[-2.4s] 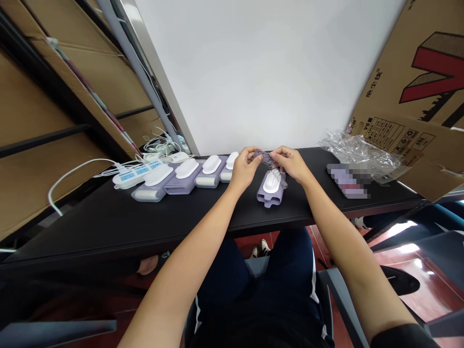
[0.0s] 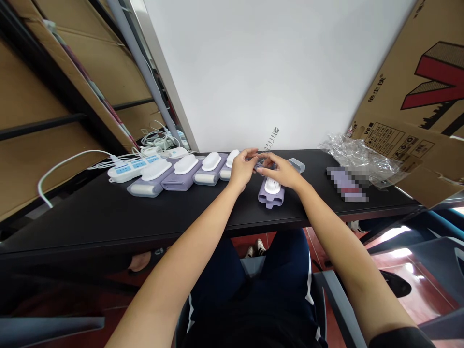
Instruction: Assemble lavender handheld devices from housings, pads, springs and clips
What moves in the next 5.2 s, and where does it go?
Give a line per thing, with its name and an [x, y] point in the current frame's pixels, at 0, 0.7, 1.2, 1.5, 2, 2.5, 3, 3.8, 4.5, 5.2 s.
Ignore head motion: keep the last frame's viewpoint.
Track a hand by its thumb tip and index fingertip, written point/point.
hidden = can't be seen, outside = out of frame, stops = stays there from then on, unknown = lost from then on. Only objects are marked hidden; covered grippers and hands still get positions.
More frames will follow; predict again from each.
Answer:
small lavender housing: hidden [282, 165] [278, 163] [274, 152] [266, 154] [254, 147] stops
metal spring with lavender end plate: [269, 145] [310, 139] [300, 140] [294, 140] [292, 137] [270, 149] [270, 153] stops
lavender device body with white pad: [272, 190] [268, 189] [263, 185] stops
left hand: [258, 157]/[258, 150] [274, 172]/[277, 175] [263, 156]/[259, 169] [258, 154]/[258, 155] [276, 167]/[262, 138] [254, 159]/[252, 139] [248, 160]/[249, 138] [250, 164]/[256, 143] [251, 163]/[258, 143] [249, 145]/[245, 136]
right hand: [260, 171]/[257, 161] [294, 147]/[302, 148] [281, 166]/[282, 167] [276, 153]/[283, 157] [273, 153]/[276, 157] [271, 151]/[279, 165] [270, 157]/[280, 165] [269, 158]/[276, 162] [270, 158]/[271, 159] [269, 158]/[270, 158]

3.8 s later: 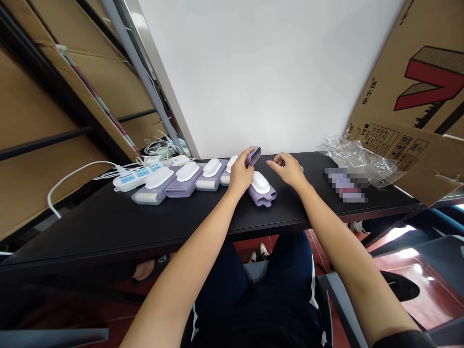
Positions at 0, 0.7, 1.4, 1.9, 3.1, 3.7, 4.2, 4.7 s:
small lavender housing: [253, 156] [254, 154] [252, 153] [245, 151] [251, 151] [251, 150] [248, 153] [241, 154]
metal spring with lavender end plate: [270, 159] [268, 160] [268, 159] [269, 159] [273, 152] [272, 152] [271, 153] [265, 150]
left hand: [249, 169]/[255, 148] [251, 168]/[256, 148] [248, 151]/[243, 142] [245, 152]/[241, 147] [255, 157]/[245, 143] [256, 157]/[246, 142] [253, 155]/[243, 144] [244, 151]/[232, 145]
right hand: [268, 162]/[274, 166] [268, 162]/[269, 163] [268, 162]/[269, 162] [274, 154]/[274, 151] [286, 147]/[282, 151] [288, 149]/[282, 152] [285, 149]/[282, 152] [289, 149]/[286, 152]

